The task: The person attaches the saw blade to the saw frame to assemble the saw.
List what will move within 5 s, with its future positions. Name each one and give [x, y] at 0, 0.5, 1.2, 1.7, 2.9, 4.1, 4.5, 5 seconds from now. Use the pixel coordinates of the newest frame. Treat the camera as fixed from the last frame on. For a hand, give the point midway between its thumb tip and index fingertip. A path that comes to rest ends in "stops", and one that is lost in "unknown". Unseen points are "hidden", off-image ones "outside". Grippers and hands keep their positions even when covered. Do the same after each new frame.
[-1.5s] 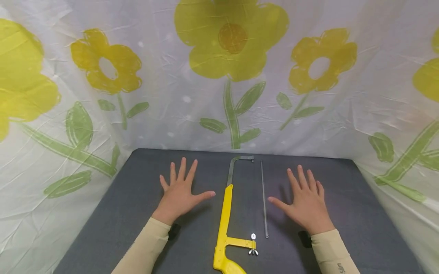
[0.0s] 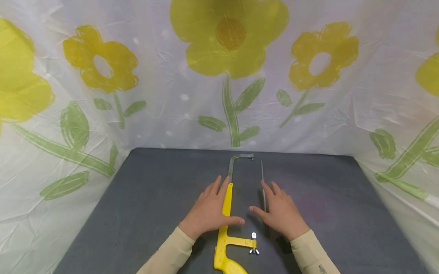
left hand: [232, 196] [232, 200] [229, 207] [228, 211] [228, 211] [229, 210] [229, 210] [225, 208]
right hand: [252, 194] [252, 197] [256, 202] [261, 208] [263, 210] [262, 210] [260, 209] [261, 203]

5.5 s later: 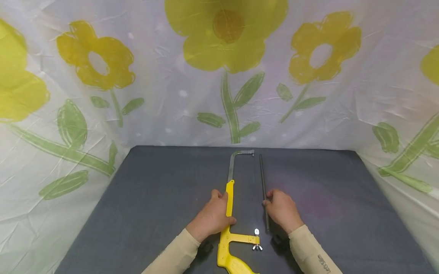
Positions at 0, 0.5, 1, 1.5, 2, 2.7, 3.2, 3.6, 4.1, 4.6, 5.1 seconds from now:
thin metal saw blade: [264, 193] [263, 192] [259, 192] [257, 192] stops
right hand: [262, 199] [261, 198] [257, 199] [256, 200] [255, 200] [255, 200] [253, 200] [253, 199] [252, 200] [253, 202] [256, 228]

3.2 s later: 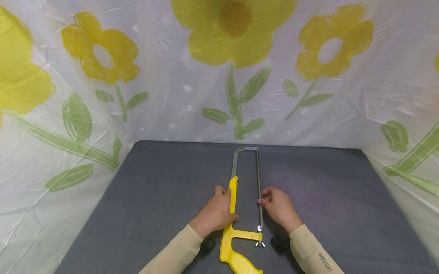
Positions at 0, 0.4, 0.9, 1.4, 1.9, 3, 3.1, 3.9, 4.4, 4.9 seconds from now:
right hand: [256, 198] [256, 197] [255, 198] [256, 199] [259, 225] [254, 246] [253, 246] [252, 245] [253, 244] [256, 244]

